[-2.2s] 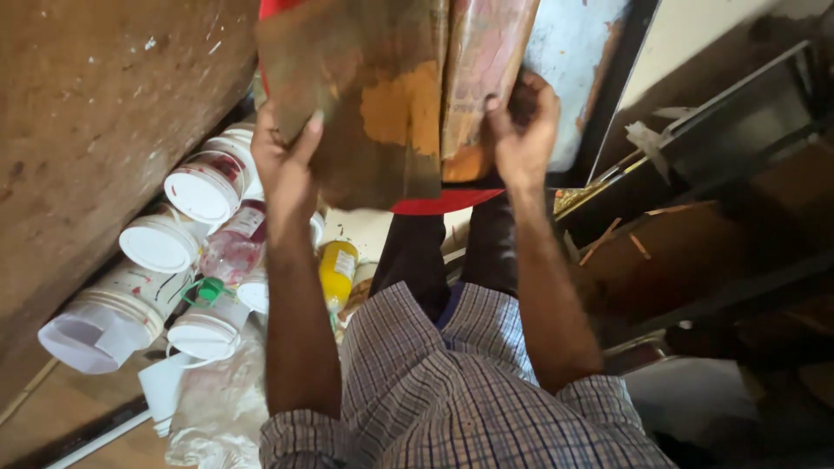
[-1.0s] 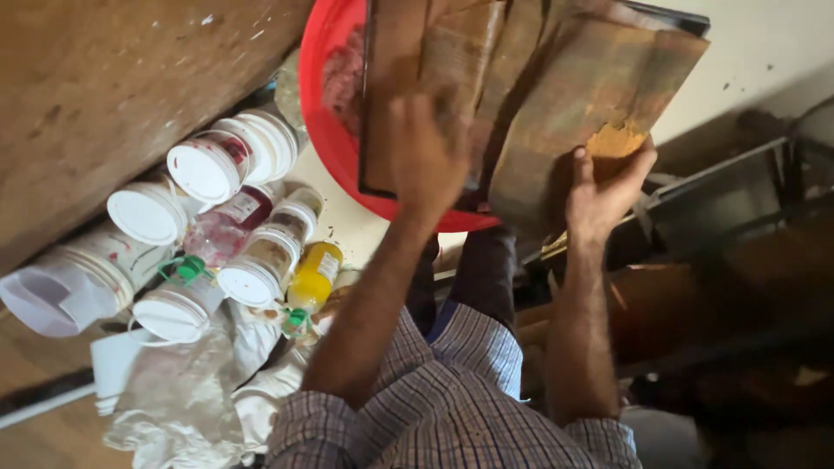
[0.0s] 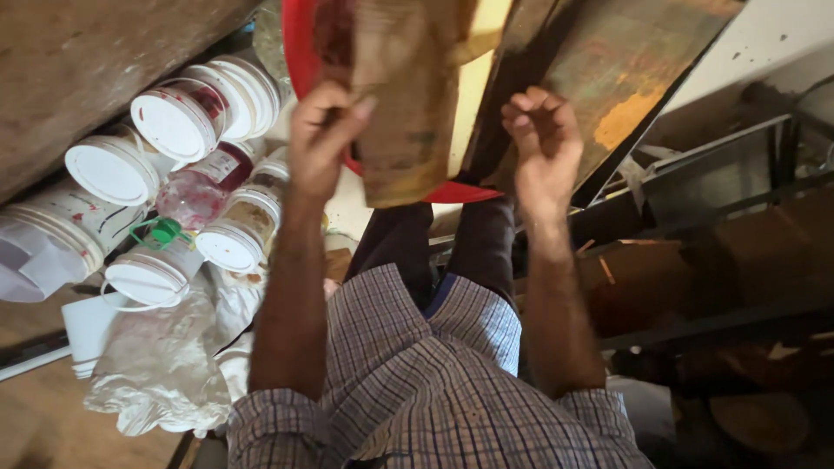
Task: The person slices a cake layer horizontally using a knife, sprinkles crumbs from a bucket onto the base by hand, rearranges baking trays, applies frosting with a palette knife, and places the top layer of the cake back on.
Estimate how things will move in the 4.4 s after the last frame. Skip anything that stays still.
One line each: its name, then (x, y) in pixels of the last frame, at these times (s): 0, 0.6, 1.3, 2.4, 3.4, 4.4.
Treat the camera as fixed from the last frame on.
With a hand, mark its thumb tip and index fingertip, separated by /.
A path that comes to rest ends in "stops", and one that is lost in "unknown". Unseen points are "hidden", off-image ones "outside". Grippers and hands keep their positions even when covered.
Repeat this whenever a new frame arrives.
narrow creased brown baking liner: (404, 102) (383, 106) (411, 60) (530, 85) hidden hidden
long rectangular sponge cake block: (480, 78) (467, 81) (490, 52) (397, 82) outside outside
left hand: (367, 109)/(352, 121) (361, 104)/(350, 115) (413, 112)/(415, 101) (217, 228)/(213, 165) outside/(767, 427) outside
right hand: (521, 118)/(529, 97) (451, 91)/(502, 62) (460, 102)/(524, 67) (358, 27)/outside unknown

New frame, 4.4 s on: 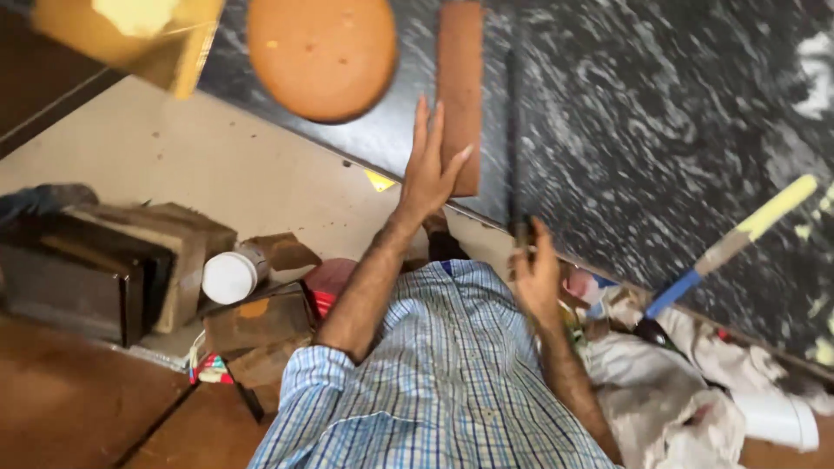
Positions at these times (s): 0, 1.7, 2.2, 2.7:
long rectangular sponge cake block: (459, 98) (488, 138) stops
long knife with wooden handle: (516, 143) (484, 139) (484, 148) (484, 149)
right hand: (519, 249)/(532, 222) (474, 190)/(491, 186) stops

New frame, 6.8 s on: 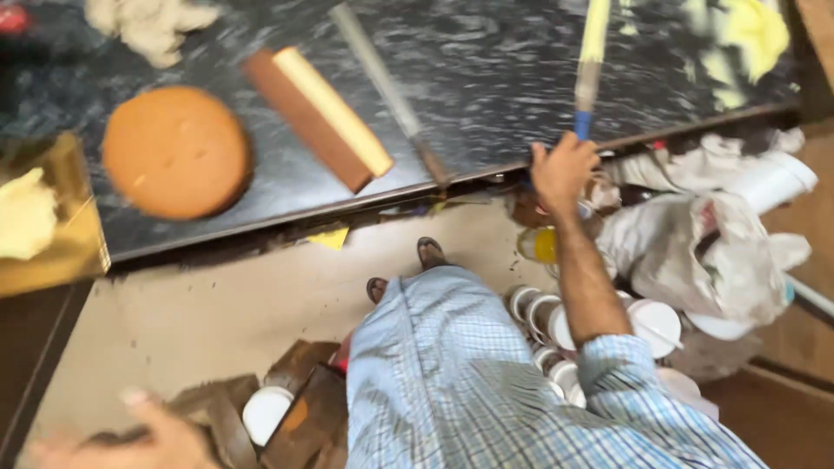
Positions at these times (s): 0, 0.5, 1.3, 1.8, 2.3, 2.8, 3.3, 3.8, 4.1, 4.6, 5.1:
palette knife with blue handle: (590, 59) (661, 61) (723, 40) (694, 56) (453, 131) (197, 160) (192, 183) (240, 210) (251, 191) (233, 182) (229, 146)
right hand: (539, 148)/(571, 138) (641, 126)/(641, 131) (706, 96)/(717, 79) (683, 123)/(681, 118) (477, 191)/(472, 171) (274, 203)/(262, 176) (277, 219)/(261, 194) (310, 258)/(294, 232) (314, 241)/(301, 216) (312, 214)/(285, 194) (290, 193)/(278, 167)

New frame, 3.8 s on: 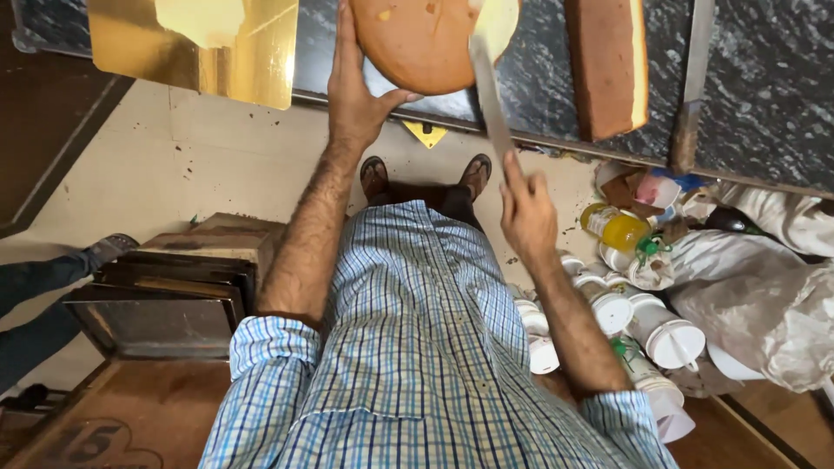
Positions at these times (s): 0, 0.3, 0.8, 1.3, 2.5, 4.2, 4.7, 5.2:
palette knife with blue handle: (493, 111) (532, 100) (521, 78) (542, 27) outside stops
thin pale sponge slice: (639, 55) (639, 55) (639, 55) (639, 55) (640, 23) outside (508, 4) outside
left hand: (418, 95)/(344, 6) (420, 95)/(342, 6) (420, 93)/(341, 8) (422, 93)/(342, 4) (615, 157)/(635, 81) unknown
right hand: (505, 187)/(511, 154) (531, 176)/(540, 145) (549, 146)/(541, 112) (532, 108)/(544, 71) (633, 116)/(679, 67) (553, 25)/(562, 9) (508, 56)/(517, 56) (492, 47)/(492, 34)

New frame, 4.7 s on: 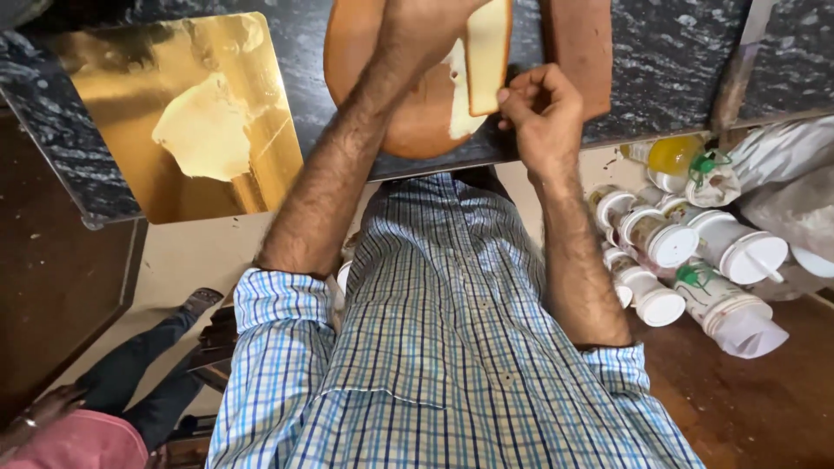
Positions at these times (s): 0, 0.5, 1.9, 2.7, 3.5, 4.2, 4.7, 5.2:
thin pale sponge slice: (487, 50) (485, 48) (460, 15) (474, 57) (465, 58) (463, 51) stops
short pale sponge offcut: hidden hidden hidden outside (344, 48) (384, 93) (547, 97) (548, 129)
left hand: outside outside/(460, 3) outside outside (376, 85)/(327, 7) (403, 151)/(378, 85) (373, 148)/(358, 116) (335, 117)/(298, 89)
right hand: (501, 94)/(510, 90) (483, 102)/(480, 92) (484, 22)/(467, 3) outside (428, 116)/(460, 18) (474, 139)/(489, 66) (544, 91)/(548, 42) (559, 120)/(547, 92)

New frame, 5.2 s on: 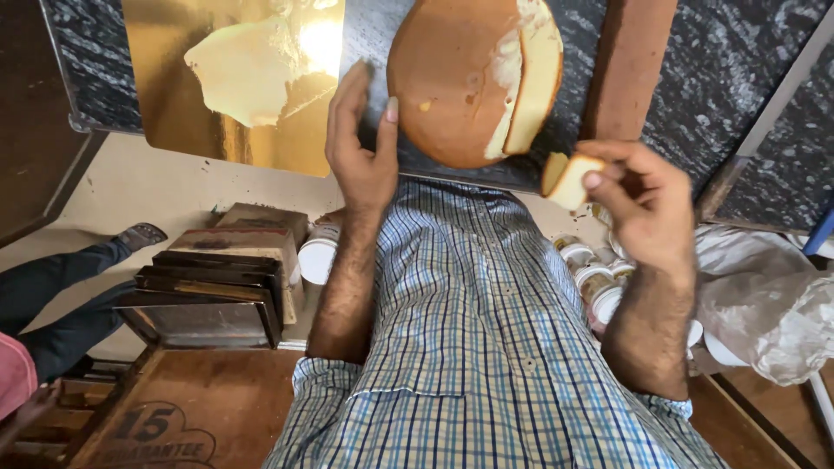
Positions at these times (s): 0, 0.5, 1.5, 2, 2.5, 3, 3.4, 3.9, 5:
round golden sponge cake: (474, 78) (474, 78) (429, 58) (301, 141) (320, 95) (314, 107) (317, 108) (315, 108) (310, 110)
square gold cake board with frosting smear: (235, 72) (235, 72) (273, 162) (291, 156) (305, 100) stops
thin pale sponge slice: (536, 86) (536, 86) (486, 54) hidden hidden hidden hidden hidden hidden
short pale sponge offcut: (571, 180) (698, 77) stops
left hand: (393, 109)/(366, 71) (299, 133)/(233, 130) (246, 213)/(232, 173) (236, 208)/(257, 175) (306, 152)/(253, 143) (334, 196)/(266, 163) (334, 172)/(338, 141) (333, 183)/(335, 144) (248, 164)/(234, 166)
right hand: (595, 178)/(593, 150) (705, 108)/(716, 87) (534, 22)/(480, 21) (314, 190)/(311, 166) (367, 99)/(386, 24) (400, 85)/(407, 25) (399, 91)/(404, 25) (400, 102)/(408, 35) (394, 120)/(428, 53)

